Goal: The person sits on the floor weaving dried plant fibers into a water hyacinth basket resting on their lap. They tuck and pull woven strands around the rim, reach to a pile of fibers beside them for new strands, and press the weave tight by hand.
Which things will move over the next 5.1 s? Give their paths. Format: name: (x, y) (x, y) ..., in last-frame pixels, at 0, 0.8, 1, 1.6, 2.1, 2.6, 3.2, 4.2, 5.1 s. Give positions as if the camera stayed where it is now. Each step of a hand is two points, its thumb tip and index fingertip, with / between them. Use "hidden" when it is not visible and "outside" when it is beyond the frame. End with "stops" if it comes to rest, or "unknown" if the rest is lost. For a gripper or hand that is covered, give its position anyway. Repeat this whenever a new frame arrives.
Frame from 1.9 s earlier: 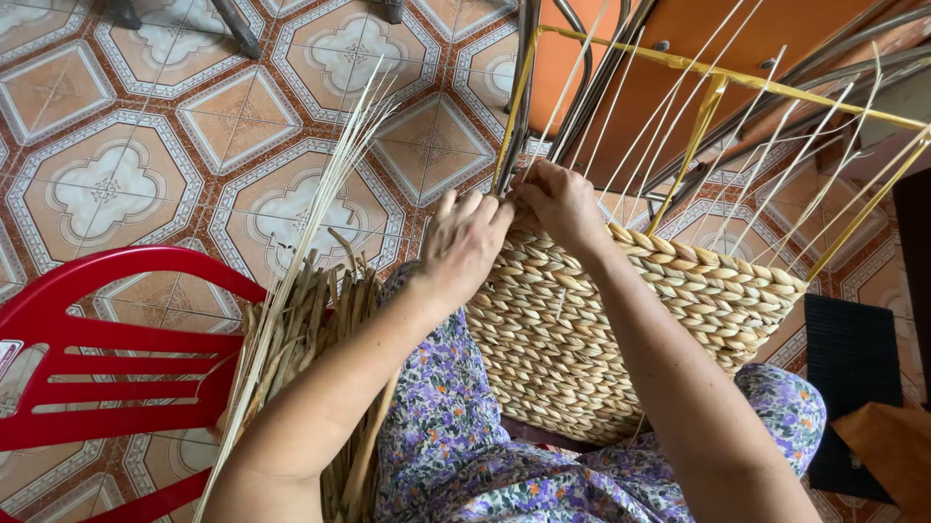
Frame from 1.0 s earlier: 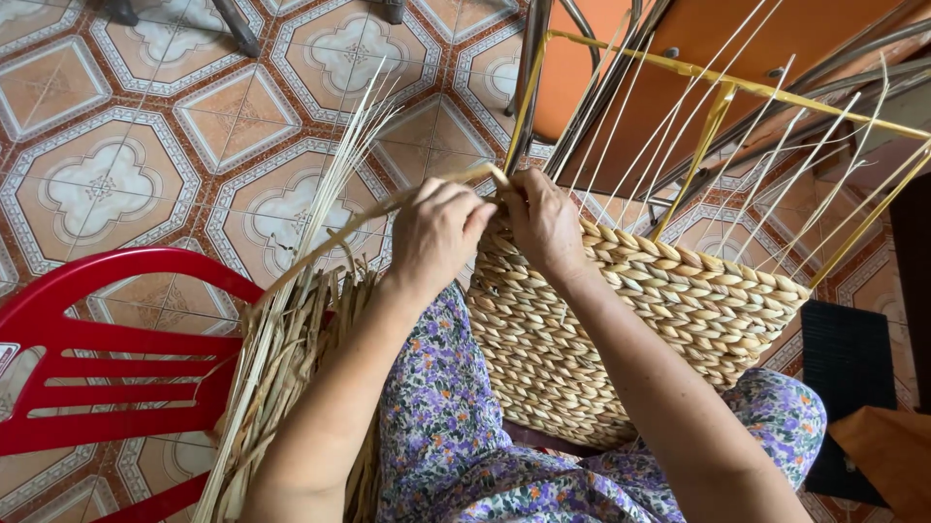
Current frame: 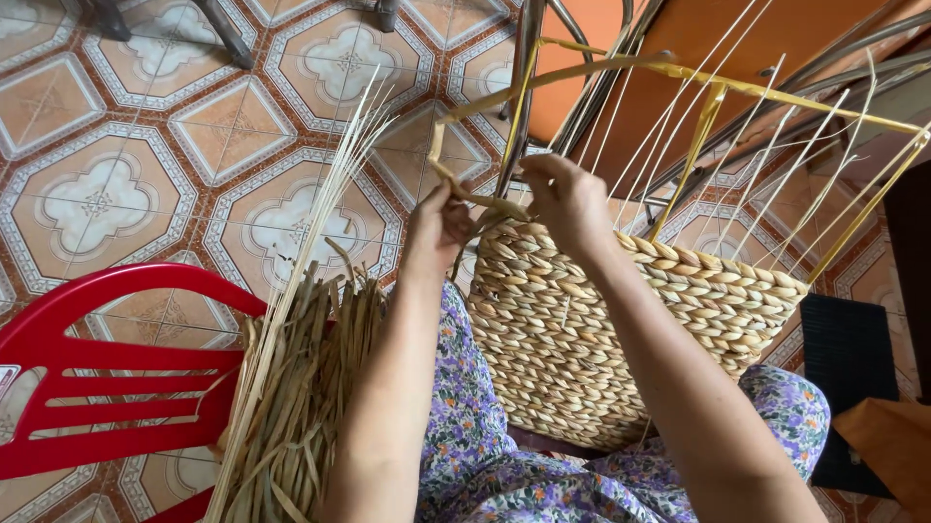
woven water hyacinth basket on yellow frame: (628, 291) (633, 295) (636, 295) (640, 299) (643, 290) (639, 293) (640, 291) (652, 292) (643, 295)
wide dried hyacinth strand: (538, 80) (400, 161) (381, 176) (350, 156) (374, 178) (414, 180) (429, 204) (536, 118) (739, 140)
short thin dried hyacinth strand: (473, 237) (453, 220) (468, 232) (421, 192) (508, 178) (551, 155) hidden (525, 270) (505, 299)
left hand: (450, 176)/(463, 184) (473, 262)/(465, 263) (497, 237)/(496, 258) (473, 203)/(474, 208) (507, 196)/(509, 203) (494, 208)/(522, 207) (498, 198)/(509, 184) (530, 194)/(525, 190) (522, 193)/(524, 196)
right hand: (529, 176)/(522, 170) (470, 196)/(483, 191) (467, 183)/(484, 182) (459, 172)/(471, 174) (530, 189)/(527, 175) (521, 197)/(525, 172) (509, 247)/(510, 213) (578, 177)/(573, 171) (549, 211)/(543, 177)

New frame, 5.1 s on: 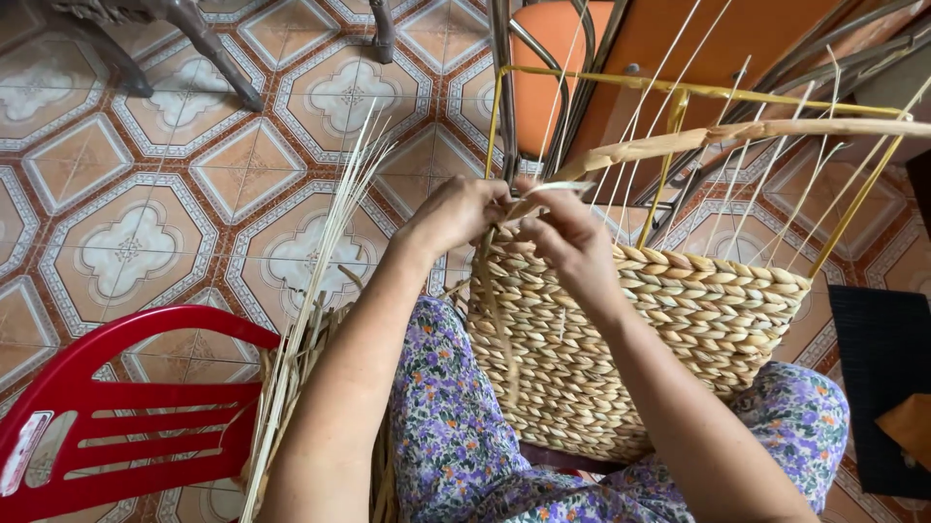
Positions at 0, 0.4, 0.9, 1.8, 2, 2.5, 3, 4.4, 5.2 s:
wide dried hyacinth strand: (698, 138) (679, 247) (638, 278) (675, 281) (680, 297) (583, 324) (593, 310) (650, 266) (670, 273)
short thin dried hyacinth strand: (498, 312) (504, 301) (520, 303) (541, 155) (579, 167) (595, 128) (545, 224) (556, 272) (545, 239)
left hand: (502, 209)/(504, 211) (500, 210)/(505, 215) (495, 195)/(501, 196) (511, 219)/(514, 214) (511, 211)/(517, 212) (517, 217)/(526, 218) (525, 201)/(520, 179) (534, 225)/(541, 219) (536, 206)/(534, 200)
right hand: (525, 225)/(516, 193) (553, 194)/(549, 168) (568, 241)/(586, 215) (544, 200)/(538, 189) (540, 200)/(538, 187) (557, 219)/(570, 203) (552, 238)/(569, 233) (589, 237)/(602, 214) (573, 278)/(562, 268)

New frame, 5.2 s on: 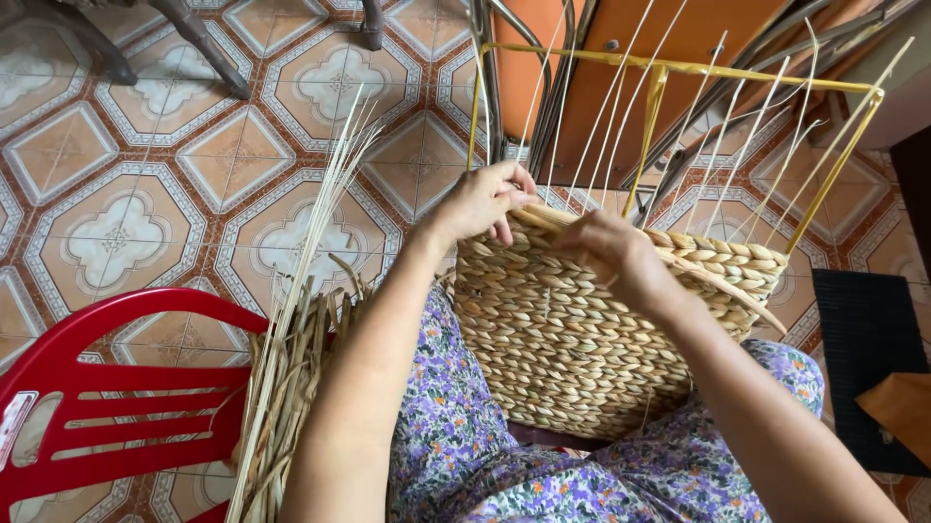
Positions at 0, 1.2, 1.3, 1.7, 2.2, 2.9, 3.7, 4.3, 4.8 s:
wide dried hyacinth strand: (662, 256) (611, 286) (611, 285) (578, 245) (577, 242) (555, 245) (612, 292) (603, 311) (716, 249)
short thin dried hyacinth strand: (538, 222) (567, 216) (574, 215) (582, 222) (579, 219) (561, 224) (584, 219) hidden hidden
long twisted dried hyacinth strand: hidden hidden hidden hidden (322, 317) (474, 291) (852, 309) (748, 262) (759, 288)
left hand: (530, 189)/(527, 184) (529, 183)/(529, 172) (534, 192)/(531, 177) (535, 206)/(534, 187) (326, 342)/(332, 344) (472, 276)/(480, 277) (542, 206)/(537, 201) (540, 203)/(534, 196) (556, 221)/(566, 211)
right hand: (566, 261)/(555, 251) (593, 228)/(616, 232) (597, 228)/(615, 231) (603, 233)/(616, 235) (608, 237)/(617, 240) (577, 257)/(587, 233) (707, 267)/(710, 259) (548, 207)/(563, 195) (598, 217)/(602, 210)

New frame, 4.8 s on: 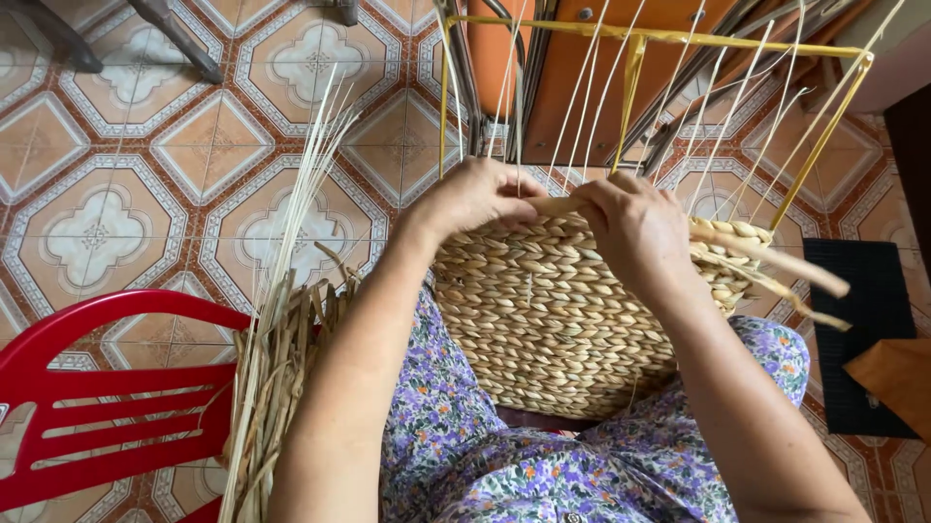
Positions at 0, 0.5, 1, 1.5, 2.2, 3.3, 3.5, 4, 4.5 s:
wide dried hyacinth strand: (698, 234) (700, 135) (680, 241) (670, 228) (601, 253) (624, 287) (602, 263) (676, 226) (626, 179)
long twisted dried hyacinth strand: (742, 272) (713, 277) (620, 342) (645, 365) (719, 190) (731, 280) (731, 284) (753, 301) (731, 286)
left hand: (536, 211)/(546, 200) (527, 186)/(529, 183) (557, 195)/(566, 185) (554, 180)/(548, 173) (552, 188)/(550, 184) (577, 192)/(561, 169) (569, 179)/(562, 180) (586, 216)/(587, 203) (575, 190)/(561, 199)
right hand: (578, 205)/(582, 198) (563, 164)/(561, 153) (590, 209)/(609, 184) (556, 250)/(580, 235) (570, 195)/(581, 178) (599, 203)/(619, 203) (604, 221)/(618, 221) (623, 193)/(630, 192) (635, 170)/(643, 169)

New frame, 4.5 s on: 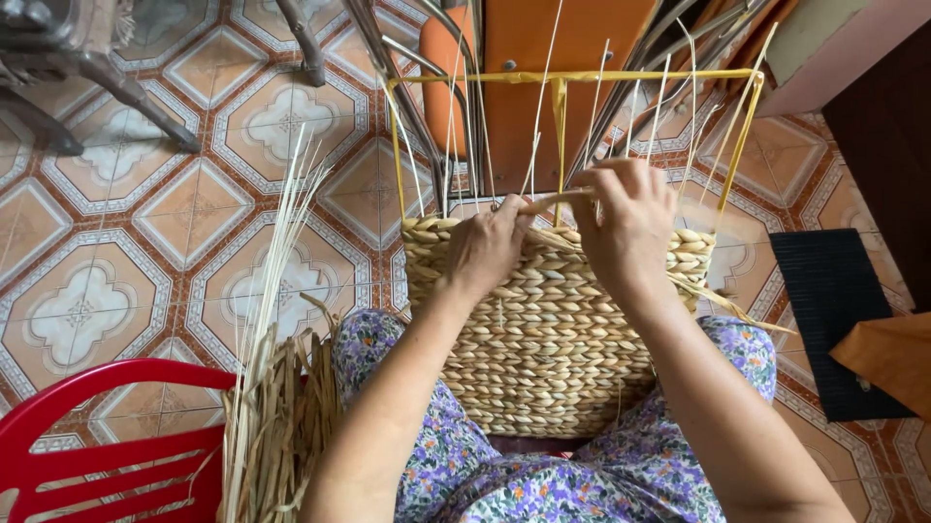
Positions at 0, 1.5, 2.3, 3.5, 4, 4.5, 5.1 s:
wide dried hyacinth strand: (567, 198) (646, 248) (657, 245) (615, 280) (641, 168) (608, 146) (611, 233)
long twisted dried hyacinth strand: (684, 283) (643, 371) (587, 71) (658, 238) (746, 271) (668, 321) (634, 281)
left hand: (528, 212)/(517, 222) (530, 206)/(525, 191) (533, 216)/(530, 208) (545, 238)/(556, 211) (559, 209)/(559, 210) (565, 209)/(560, 208) (573, 204)/(582, 206)
right hand: (567, 190)/(575, 188) (552, 264)/(574, 244) (544, 202)/(543, 189) (746, 241)/(711, 235) (643, 198)/(625, 198) (572, 222)/(577, 211) (632, 242)/(653, 238)

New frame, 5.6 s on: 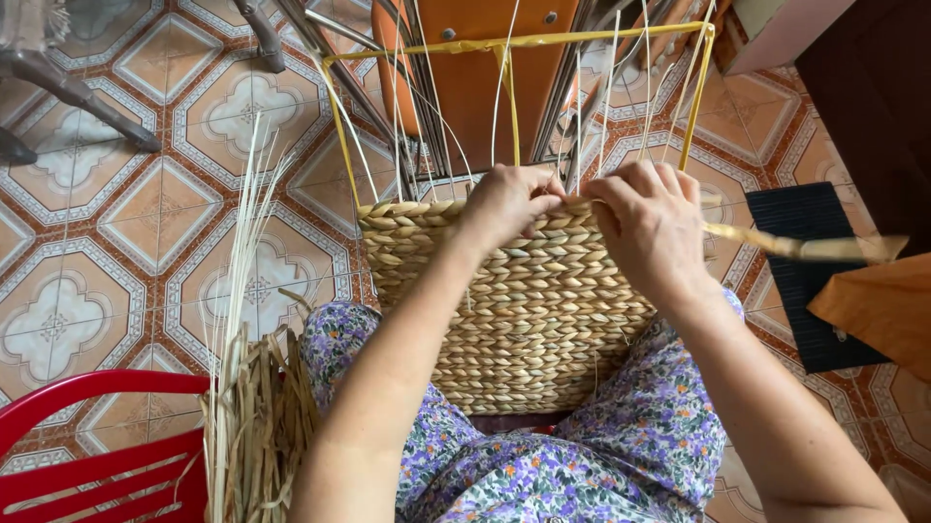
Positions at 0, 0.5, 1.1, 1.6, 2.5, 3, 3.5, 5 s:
wide dried hyacinth strand: (579, 205) (583, 215) (586, 220) (592, 231) (588, 130) (604, 201) (604, 208) (625, 226)
long twisted dried hyacinth strand: (742, 235) (702, 188) (586, 195) (681, 220) (691, 206) (717, 241) (731, 237) (702, 213)
left hand: (560, 200)/(563, 196) (539, 186)/(540, 188) (557, 182)/(563, 185) (564, 188)/(557, 164) (564, 186)/(563, 186) (579, 179)/(583, 183) (582, 206)/(570, 151) (564, 168)/(550, 172)
right hand: (591, 201)/(590, 192) (597, 152)/(596, 157) (610, 203)/(620, 194) (600, 231)/(606, 196) (594, 193)/(597, 202) (629, 202)/(650, 198) (629, 220)/(637, 213) (651, 210)/(668, 201)

